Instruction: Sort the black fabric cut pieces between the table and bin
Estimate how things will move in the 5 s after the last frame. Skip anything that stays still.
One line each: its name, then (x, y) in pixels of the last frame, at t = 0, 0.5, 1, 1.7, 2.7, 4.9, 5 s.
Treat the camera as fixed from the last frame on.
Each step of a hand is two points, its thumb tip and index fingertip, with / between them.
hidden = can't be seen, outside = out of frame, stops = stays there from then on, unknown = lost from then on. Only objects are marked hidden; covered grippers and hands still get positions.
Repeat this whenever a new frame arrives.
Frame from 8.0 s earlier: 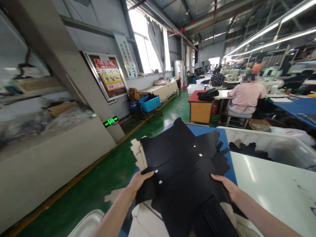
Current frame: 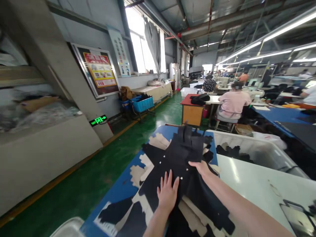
black fabric cut piece: (174, 168) (187, 165) (188, 165) (183, 165) (183, 154) (232, 210) (236, 212)
left hand: (175, 183)/(172, 174) (181, 184)/(177, 175) (183, 183)/(178, 171) (178, 186)/(174, 175) (172, 174)/(178, 170) unknown
right hand: (188, 164)/(189, 163) (202, 163)/(202, 163) unknown

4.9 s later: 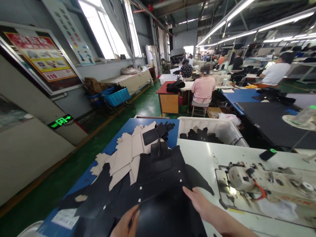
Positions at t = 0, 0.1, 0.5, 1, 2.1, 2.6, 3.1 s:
black fabric cut piece: (162, 192) (163, 193) (191, 215) outside (172, 190) (174, 188) (176, 179)
right hand: (185, 186)/(186, 194) (183, 181)/(188, 190) (165, 198)/(170, 200) unknown

